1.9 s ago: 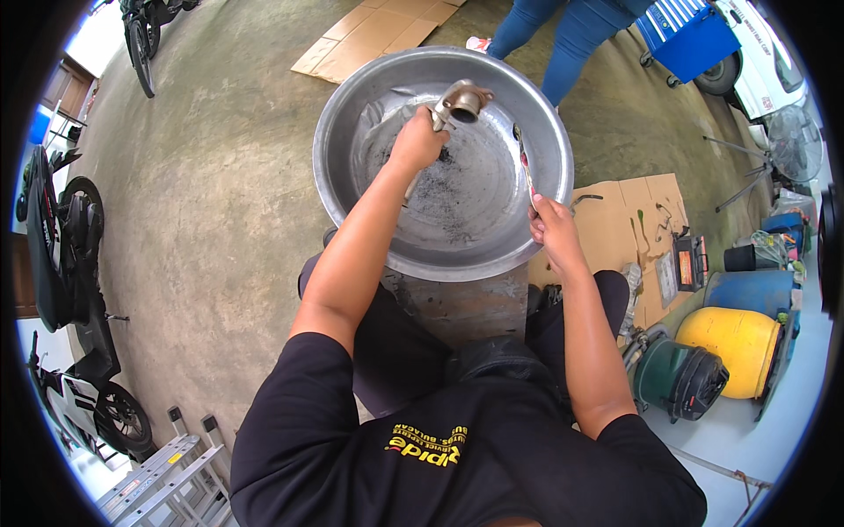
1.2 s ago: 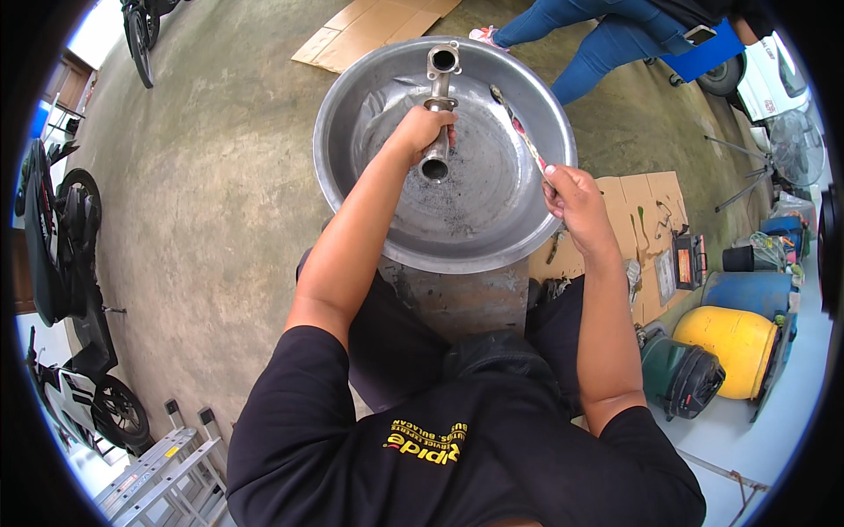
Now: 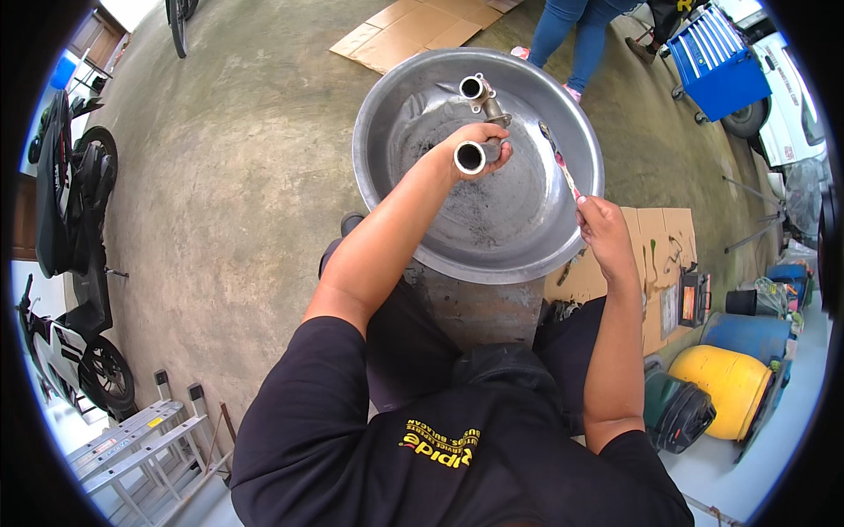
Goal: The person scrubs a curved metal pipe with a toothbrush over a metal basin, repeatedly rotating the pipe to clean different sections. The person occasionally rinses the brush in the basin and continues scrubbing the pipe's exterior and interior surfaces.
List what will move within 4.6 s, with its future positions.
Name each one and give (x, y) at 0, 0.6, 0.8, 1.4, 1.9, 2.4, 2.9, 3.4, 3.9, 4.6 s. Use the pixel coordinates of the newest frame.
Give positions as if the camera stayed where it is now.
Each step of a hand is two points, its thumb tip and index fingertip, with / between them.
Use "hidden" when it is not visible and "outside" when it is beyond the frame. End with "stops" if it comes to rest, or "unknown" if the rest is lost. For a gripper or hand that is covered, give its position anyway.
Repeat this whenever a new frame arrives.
curved metal pipe: (494, 119) (493, 114) (480, 113) (432, 87) (420, 85) (421, 88) (424, 90) (430, 85) (444, 98) (446, 98)
pink and white toothbrush: (563, 167) (564, 167) (562, 171) (509, 206) (500, 202) (515, 201) (513, 201) (534, 180) (528, 186) (516, 192)
left hand: (505, 132)/(502, 139) (503, 130)/(500, 135) (498, 126)/(495, 131) (456, 88)/(447, 87) (442, 78)/(431, 79) (440, 80)/(424, 83) (447, 85)/(423, 88) (457, 98)/(423, 90) (462, 102)/(430, 97) (463, 99)/(436, 94)
right hand: (581, 200)/(582, 226) (582, 198)/(582, 223) (582, 208)/(582, 235) (534, 238)/(541, 263) (518, 235)/(527, 259) (534, 240)/(545, 255) (533, 232)/(544, 244) (563, 211)/(574, 218) (561, 213)/(575, 219) (544, 221)/(556, 229)

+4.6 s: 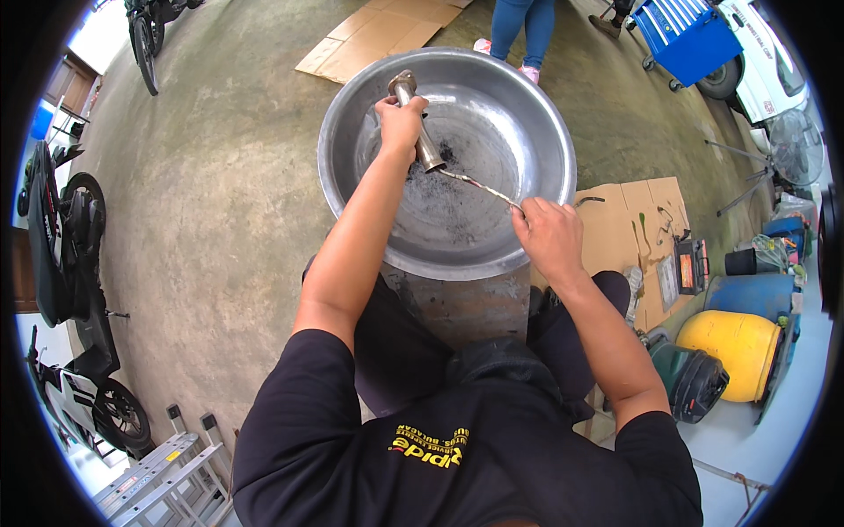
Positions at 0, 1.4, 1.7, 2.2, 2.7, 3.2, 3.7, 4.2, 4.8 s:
curved metal pipe: (407, 103) (442, 103) (417, 99) (434, 109) (431, 107) (426, 109) (425, 107) (424, 104) (407, 108)
pink and white toothbrush: (484, 187) (520, 192) (524, 181) (527, 126) (506, 135) (511, 124) (517, 122) (493, 132) (487, 112)
left hand: (423, 101)/(398, 100) (455, 112)/(445, 99) (442, 104)/(434, 105) (452, 117)/(444, 123) (451, 113)/(444, 115) (447, 114)/(443, 117) (445, 111)/(442, 114) (441, 110)/(439, 115) (426, 112)/(421, 117)
right hand: (516, 212)/(530, 218) (547, 216)/(552, 227) (552, 211)/(554, 223) (555, 154)/(565, 166) (524, 160)/(533, 182) (524, 153)/(535, 167) (532, 146)/(544, 151) (505, 166)/(516, 174) (508, 130)/(505, 153)

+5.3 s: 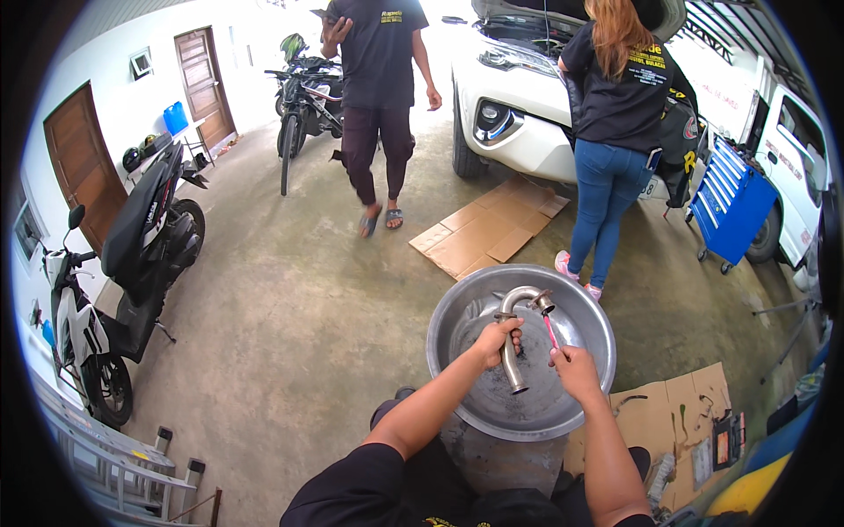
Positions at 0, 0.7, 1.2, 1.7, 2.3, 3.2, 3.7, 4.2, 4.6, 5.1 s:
curved metal pipe: (506, 319) (517, 340) (533, 346) (509, 327) (492, 334) (500, 363) (502, 367) (499, 360) (506, 347) (536, 349)
pink and white toothbrush: (551, 332) (550, 345) (553, 361) (524, 344) (511, 345) (517, 365) (522, 372) (515, 366) (524, 361) (554, 361)
dark smartphone: (326, 16) (326, 16) (326, 16) (326, 16) (326, 16) (438, 323) (720, 262) (591, 396) (726, 460) (725, 435)
left hand: (522, 320)/(516, 326) (533, 336)/(530, 343) (554, 351)/(555, 353) (527, 335)/(530, 337) (513, 335)/(516, 339) (520, 358)/(521, 360) (524, 363)/(524, 364) (519, 357)/(518, 358) (527, 355)/(522, 350) (554, 356)/(543, 350)
right hand: (555, 352)/(555, 365) (547, 359)/(554, 366) (554, 368)/(559, 374) (673, 473)/(679, 467) (697, 404)/(695, 382) (457, 346)/(355, 298) (746, 288)/(697, 240) (669, 381)/(610, 368) (744, 475)/(770, 422) (716, 415)/(755, 343)

